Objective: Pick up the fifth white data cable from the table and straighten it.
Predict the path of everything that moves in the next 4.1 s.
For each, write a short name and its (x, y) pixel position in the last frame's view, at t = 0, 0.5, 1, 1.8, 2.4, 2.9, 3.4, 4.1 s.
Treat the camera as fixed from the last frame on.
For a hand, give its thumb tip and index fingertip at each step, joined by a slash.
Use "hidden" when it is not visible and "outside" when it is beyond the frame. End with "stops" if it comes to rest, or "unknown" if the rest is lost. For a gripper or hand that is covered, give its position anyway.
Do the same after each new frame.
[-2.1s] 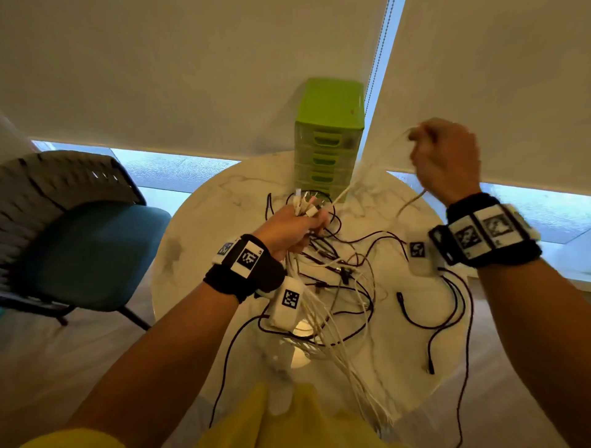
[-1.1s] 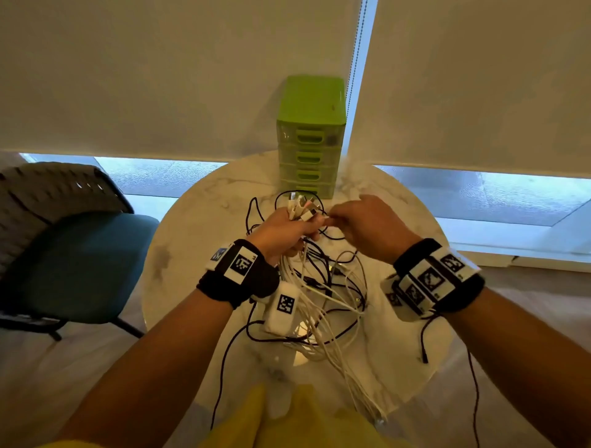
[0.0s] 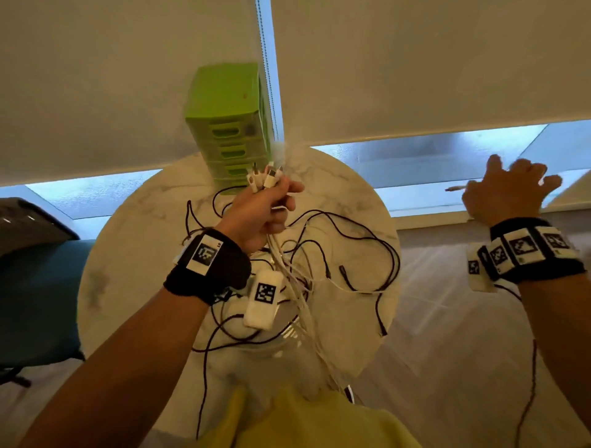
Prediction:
bundle of white data cables: (295, 288) (338, 242) (315, 280) (262, 329) (260, 333) (258, 302) (249, 300) (253, 306)
grey-white data cable: hidden hidden hidden (306, 280) (302, 278) (238, 232) (228, 243) (217, 238)
left hand: (286, 177)/(300, 189) (327, 156)/(346, 179) (294, 207)/(304, 225) (232, 253)/(236, 265) (227, 256)/(231, 266) (233, 238)/(227, 235) (232, 234)/(223, 245) (225, 253)/(229, 245)
right hand: (476, 187)/(498, 174) (334, 283)/(338, 290) (342, 308)/(344, 294) (305, 287)/(306, 278) (305, 280)/(308, 274) (240, 240)/(238, 236) (230, 249)/(237, 239) (206, 230)/(192, 223)

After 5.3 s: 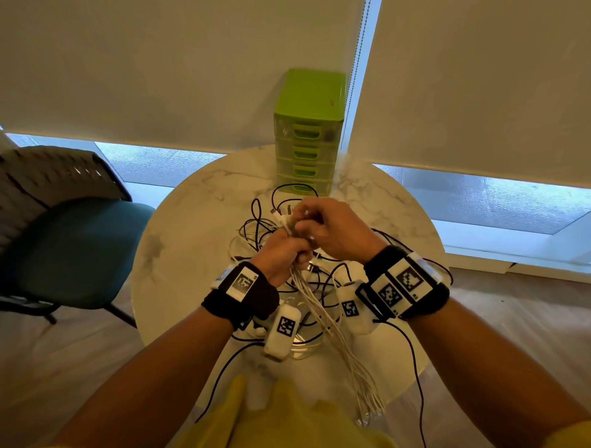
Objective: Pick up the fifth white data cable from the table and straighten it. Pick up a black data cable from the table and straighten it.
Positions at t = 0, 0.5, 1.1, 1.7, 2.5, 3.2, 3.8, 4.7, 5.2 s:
bundle of white data cables: (314, 303) (318, 304) (306, 297) (302, 307) (295, 310) (312, 311) (371, 291) (444, 293) (456, 312)
grey-white data cable: (294, 222) (315, 234) (337, 247) (393, 147) (403, 224) (352, 210) (423, 272) (452, 302) (494, 333)
left hand: (307, 251)/(310, 240) (307, 227)/(316, 238) (273, 170)/(291, 179) (299, 209)/(304, 220) (303, 214)/(303, 226) (332, 218)/(340, 228) (393, 193)/(404, 208) (465, 191)/(475, 213) (441, 221)/(426, 253)
right hand: (298, 222)/(294, 223) (278, 208)/(276, 217) (348, 256)/(350, 262) (412, 158)/(397, 150) (405, 171)/(409, 139) (355, 205)/(351, 206) (540, 215)/(575, 194) (446, 333)/(454, 348) (462, 311)/(460, 289)

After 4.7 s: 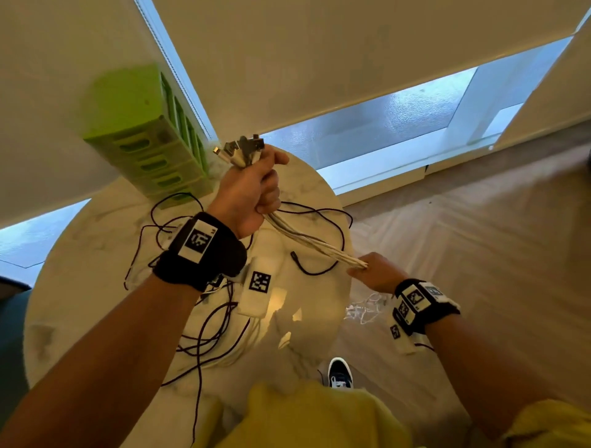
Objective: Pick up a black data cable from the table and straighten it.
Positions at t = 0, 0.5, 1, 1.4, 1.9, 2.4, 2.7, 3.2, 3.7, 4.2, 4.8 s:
bundle of white data cables: (314, 243) (310, 262) (231, 297) (191, 325) (170, 364) (162, 367) (164, 365) (174, 357) (158, 350) (160, 337) (146, 333)
grey-white data cable: (323, 248) (347, 264) (305, 304) (271, 336) (230, 374) (220, 373) (222, 371) (222, 367) (211, 373) (212, 371) (207, 375)
black data cable: (314, 210) (314, 210) (314, 210) (314, 210) (314, 210) (314, 210) (314, 210) (314, 210) (314, 210) (108, 263) (174, 251)
left hand: (267, 146)/(283, 164) (263, 183)/(255, 224) (214, 241)/(214, 242) (169, 270)/(172, 267) (109, 286)/(121, 295) (102, 299)/(114, 303) (103, 299)/(117, 303) (146, 285)/(146, 277) (97, 263)/(93, 267) (103, 250)/(97, 247) (48, 237)/(64, 239)
right hand: (348, 271)/(358, 282) (342, 249)/(339, 228) (152, 241)/(155, 243) (111, 260)/(95, 254) (184, 283)/(189, 278) (201, 291)/(212, 295) (215, 312)/(215, 305) (167, 290)/(156, 289) (223, 251)/(213, 229) (117, 262)/(113, 276) (194, 267)/(207, 275)

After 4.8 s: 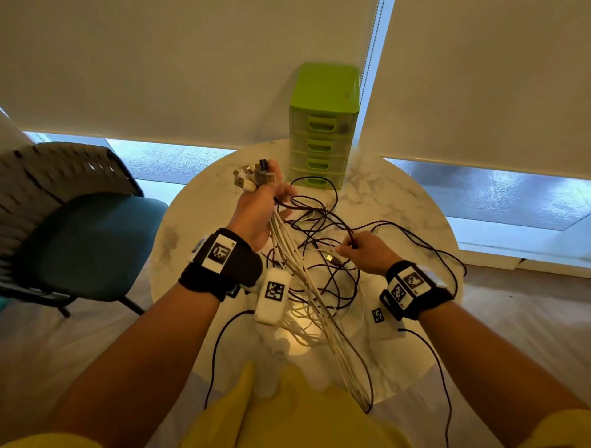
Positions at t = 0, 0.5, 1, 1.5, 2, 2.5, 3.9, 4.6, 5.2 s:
bundle of white data cables: (307, 282) (315, 309) (304, 299) (299, 301) (305, 301) (309, 297) (314, 301) stops
grey-white data cable: (349, 344) (342, 351) (335, 345) (330, 342) (337, 345) (340, 342) (344, 342) (342, 341) (346, 344)
black data cable: (344, 226) (360, 211) (389, 192) (426, 131) (340, 192) (332, 202) (394, 145) (379, 133) (375, 154)
left hand: (277, 170)/(290, 178) (332, 209)/(329, 221) (321, 210)/(321, 216) (307, 212)/(309, 218) (318, 207)/(316, 222) (322, 206)/(324, 221) (327, 205)/(328, 217) (323, 200)/(327, 215) (333, 204)/(337, 219)
right hand: (334, 247)/(343, 259) (338, 195)/(330, 202) (409, 194)/(397, 182) (428, 140)/(423, 143) (343, 190)/(336, 194) (336, 209)/(331, 194) (395, 163)/(396, 136) (386, 168)/(391, 133) (401, 156)/(389, 154)

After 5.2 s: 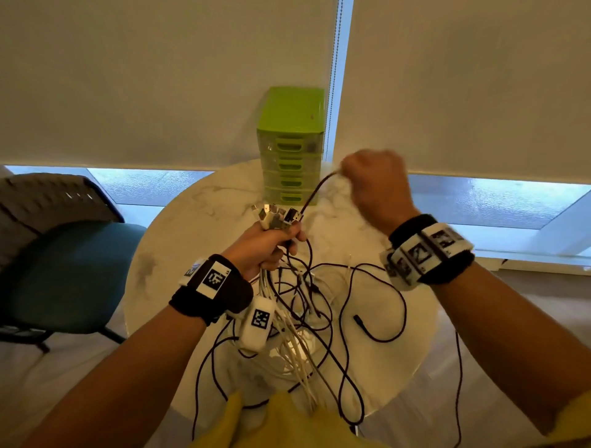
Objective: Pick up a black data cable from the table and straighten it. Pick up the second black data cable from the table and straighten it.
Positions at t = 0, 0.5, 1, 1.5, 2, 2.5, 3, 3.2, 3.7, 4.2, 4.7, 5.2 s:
bundle of white data cables: (284, 323) (322, 326) (400, 319) (455, 284) (473, 284) (440, 272) (363, 329) (328, 332) (311, 334) (307, 341) (302, 340) (312, 340)
grey-white data cable: (314, 365) (351, 374) hidden hidden hidden hidden hidden hidden hidden hidden hidden hidden
black data cable: (332, 174) (380, 200) (424, 357) (471, 298) (489, 292) (456, 271) (399, 346) (369, 347) (342, 342) (342, 351) (333, 350) (343, 349)
black data cable: (383, 340) (383, 340) (383, 340) (383, 340) (383, 340) (383, 340) (383, 340) (383, 340) (332, 278) (335, 263) (334, 276) (336, 263)
left hand: (296, 224)/(301, 239) (345, 225)/(348, 241) (424, 200)/(429, 224) (497, 187)/(500, 214) (509, 183)/(512, 216) (445, 209)/(450, 233) (343, 230)/(346, 249) (305, 239)/(308, 256) (295, 261)/(290, 260) (285, 266)/(283, 266) (279, 265)/(278, 267) (290, 262)/(285, 258)
right hand: (357, 175)/(346, 173) (393, 198)/(385, 202) (512, 222)/(527, 209) (435, 316)/(442, 322) (453, 323)/(450, 286) (470, 280)/(465, 281) (364, 299)/(367, 298) (355, 334)/(363, 314) (320, 285)/(329, 280) (355, 272)/(353, 269) (321, 299)/(328, 293) (328, 258)/(333, 266)

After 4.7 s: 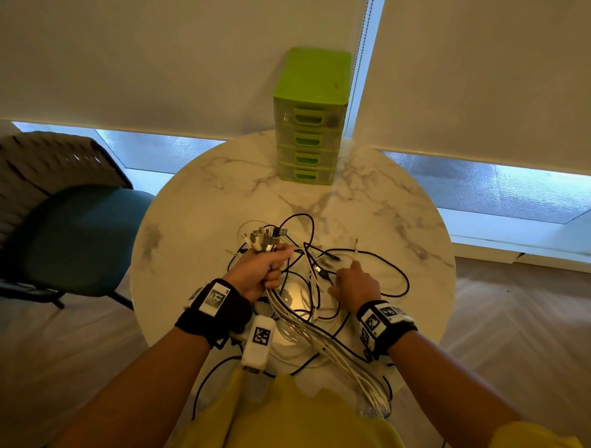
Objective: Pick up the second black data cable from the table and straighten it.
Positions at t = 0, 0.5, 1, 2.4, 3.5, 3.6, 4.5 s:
bundle of white data cables: (309, 331) (320, 331) (326, 307) (325, 312) (306, 327) (308, 325) (318, 321)
black data cable: (342, 344) (352, 344) (340, 311) (362, 345) (334, 350) (335, 348) (342, 340)
black data cable: (346, 263) (352, 254) (326, 269) (324, 269) (338, 220) (360, 188) (392, 128)
left hand: (290, 250)/(289, 252) (302, 248)/(297, 244) (329, 219)/(327, 230) (319, 218)/(326, 226) (312, 228)/(321, 232) (314, 222)/(323, 233) (324, 206)/(325, 219)
right hand: (330, 286)/(338, 280) (343, 247)/(348, 256) (318, 241)/(309, 245) (295, 200)/(282, 189) (330, 191)/(324, 210) (345, 163)/(337, 176) (407, 125)/(390, 133)

